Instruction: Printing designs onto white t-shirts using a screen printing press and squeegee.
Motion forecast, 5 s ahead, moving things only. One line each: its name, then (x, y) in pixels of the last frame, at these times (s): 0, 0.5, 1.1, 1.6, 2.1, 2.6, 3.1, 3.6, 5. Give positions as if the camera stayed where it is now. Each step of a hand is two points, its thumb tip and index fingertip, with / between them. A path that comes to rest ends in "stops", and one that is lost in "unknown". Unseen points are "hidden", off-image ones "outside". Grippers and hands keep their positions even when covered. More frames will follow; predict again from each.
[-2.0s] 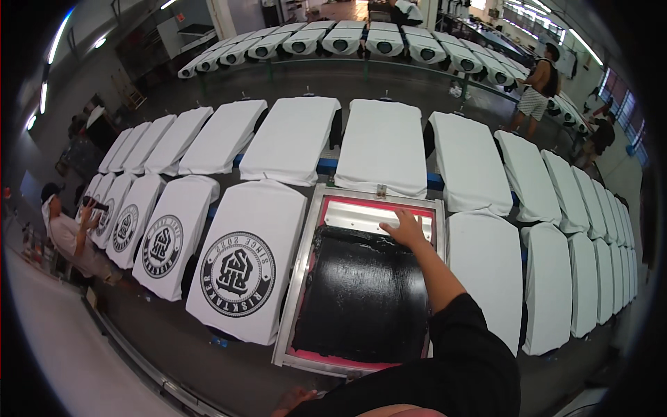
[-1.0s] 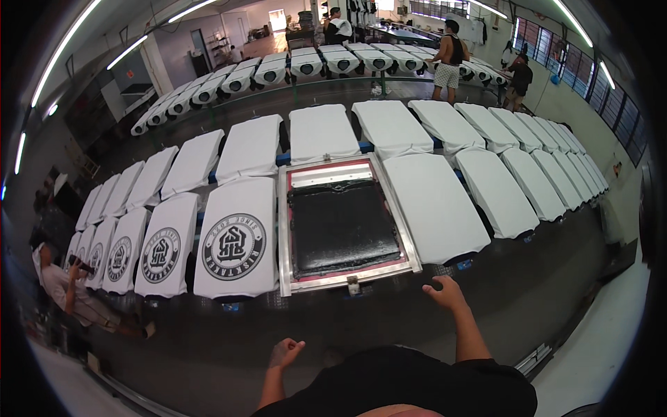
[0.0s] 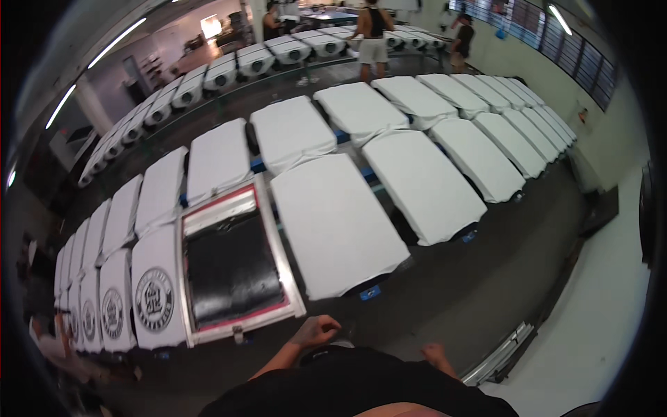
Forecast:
left hand: (334, 333)/(338, 327) (399, 265)/(400, 262) (485, 255)/(474, 256) (508, 199)/(498, 200) (518, 198)/(520, 193) (523, 211)/(521, 206) (515, 212)/(513, 211) (526, 234)/(520, 232) (517, 275)/(514, 279)
right hand: (421, 351)/(421, 352) (440, 372)/(441, 372) (515, 313)/(515, 315) (516, 298)/(515, 300) (530, 278)/(528, 282) (550, 243)/(548, 248) (562, 245)/(562, 249) (555, 216)/(556, 218) (534, 207)/(534, 207)

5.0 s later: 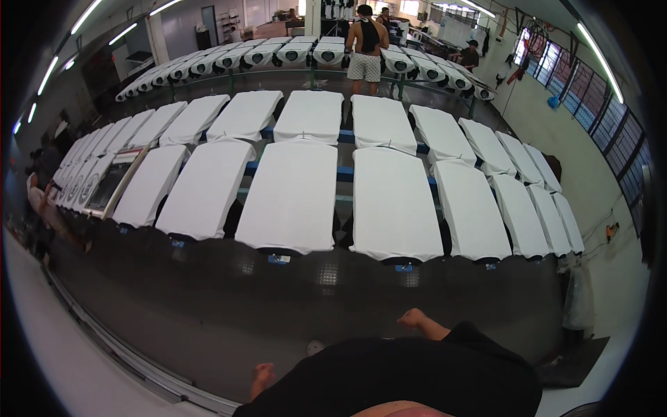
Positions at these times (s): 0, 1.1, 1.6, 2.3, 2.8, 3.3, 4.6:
aluminum-handled squeegee: (125, 158) (125, 158) (125, 158) (125, 158) (125, 158) (125, 158) (111, 182)
left hand: (271, 364)/(270, 365) (307, 369)/(300, 369) (268, 383)/(265, 384) (201, 379)/(201, 382) (120, 326)/(122, 331) (85, 243)/(87, 247) (91, 201)/(92, 199)
right hand: (396, 323)/(401, 324) (415, 338)/(414, 335) (369, 320)/(375, 324) (236, 294)/(243, 296) (127, 258)/(131, 258) (104, 205)/(107, 205) (116, 186)/(116, 181)

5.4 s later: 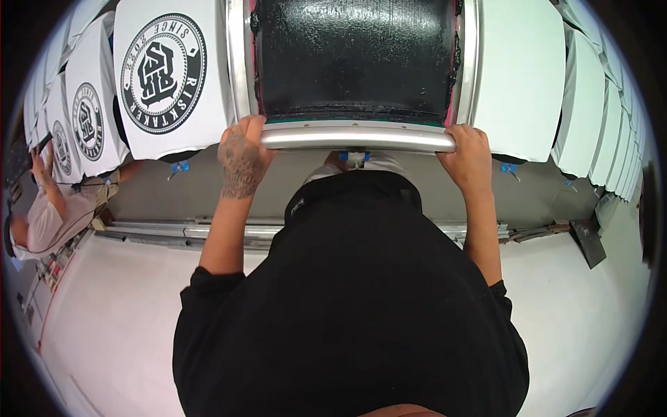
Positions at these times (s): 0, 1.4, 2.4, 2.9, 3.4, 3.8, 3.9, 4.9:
aluminum printing screen with pink mesh and black ink: (354, 47) (354, 47) (354, 47) (354, 47) (364, 50) (358, 31) (359, 26) (449, 54)
aluminum-handled squeegee: (356, 136) (360, 116) outside outside outside (353, 137) (357, 110) (555, 112)
left hand: (274, 140)/(265, 122) (263, 116)/(261, 110) outside (329, 69)/(321, 78) (364, 169)/(350, 174) (363, 161)/(349, 162) (364, 164)/(343, 164) (374, 103)/(360, 109)
right hand: (448, 146)/(450, 130) (455, 132)/(456, 116) outside outside (407, 11)/(399, 1) (406, 144)/(394, 126) (409, 127)/(403, 106) (558, 120)/(546, 114)

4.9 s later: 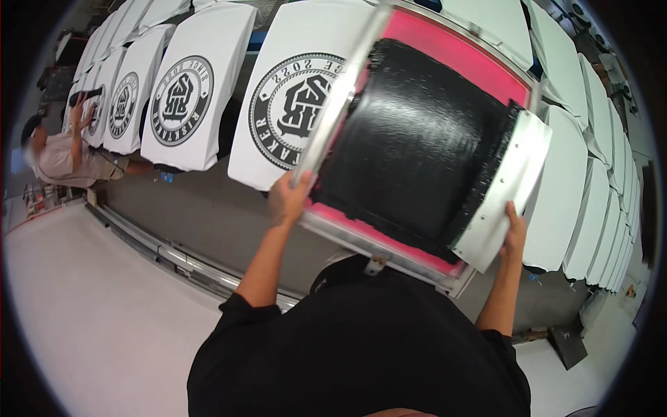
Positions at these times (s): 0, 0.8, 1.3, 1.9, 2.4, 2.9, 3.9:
aluminum printing screen with pink mesh and black ink: (417, 146) (447, 151) (447, 152) (444, 162) stops
aluminum-handled squeegee: (503, 191) (530, 186) (502, 123) (477, 193) (456, 238) (454, 248) (456, 245)
left hand: (308, 172)/(303, 178) (363, 195)/(353, 198) (437, 273)/(433, 264) (436, 269)/(427, 266) (419, 229)/(418, 209) (399, 227)/(403, 223) (393, 233)/(396, 227)
right hand: (509, 201)/(499, 199) (533, 199)/(523, 197) (517, 146)/(518, 139) (509, 207)/(504, 192) (494, 254)/(493, 240) (498, 262)/(499, 255) (501, 260)/(502, 255)

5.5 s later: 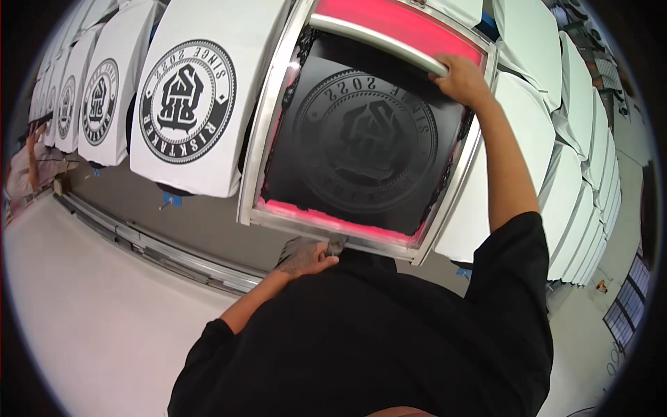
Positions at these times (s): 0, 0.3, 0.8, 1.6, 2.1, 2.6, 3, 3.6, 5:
aluminum-handled squeegee: (391, 47) (355, 187) (370, 156) (374, 146) (341, 235) (347, 215) (409, 61) (341, 236) (397, 33)
left hand: (338, 260)/(325, 259) (342, 253)/(328, 252) (338, 251)/(324, 253) (301, 121)/(296, 109) (276, 217)/(272, 201) (272, 193)/(276, 189) (345, 42)/(334, 25) (267, 222)/(268, 212) (329, 240)/(309, 251)
right hand: (432, 76)/(434, 65) (400, 211)/(391, 194) (409, 186)/(407, 173) (423, 175)/(424, 155) (413, 253)/(415, 243) (418, 238)/(419, 233) (471, 103)/(480, 95) (412, 251)/(413, 248) (433, 61)/(438, 41)

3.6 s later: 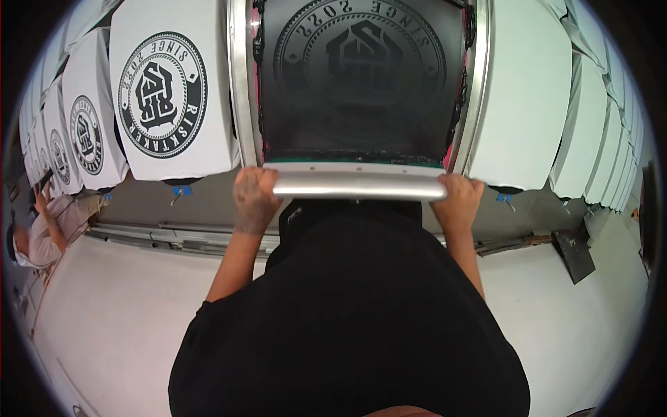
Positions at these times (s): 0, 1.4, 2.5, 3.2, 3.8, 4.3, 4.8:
aluminum printing screen with pink mesh and black ink: (360, 65) (360, 65) (360, 65) (424, 68) (498, 90) (499, 88) (500, 100)
aluminum-handled squeegee: (360, 182) outside (421, 55) (526, 116) (564, 133) (559, 88) (539, 98)
left hand: (278, 186)/(276, 176) (347, 189)/(329, 206) (311, 164)/(295, 151) (305, 158)/(304, 166) (431, 149)/(413, 155) (484, 212)/(477, 202) (491, 208)/(485, 207)
right hand: (442, 185)/(442, 181) outside (449, 111)/(459, 102) (535, 130)/(522, 125) (571, 144)/(560, 139) (570, 110)/(565, 100) (556, 116)/(556, 101)

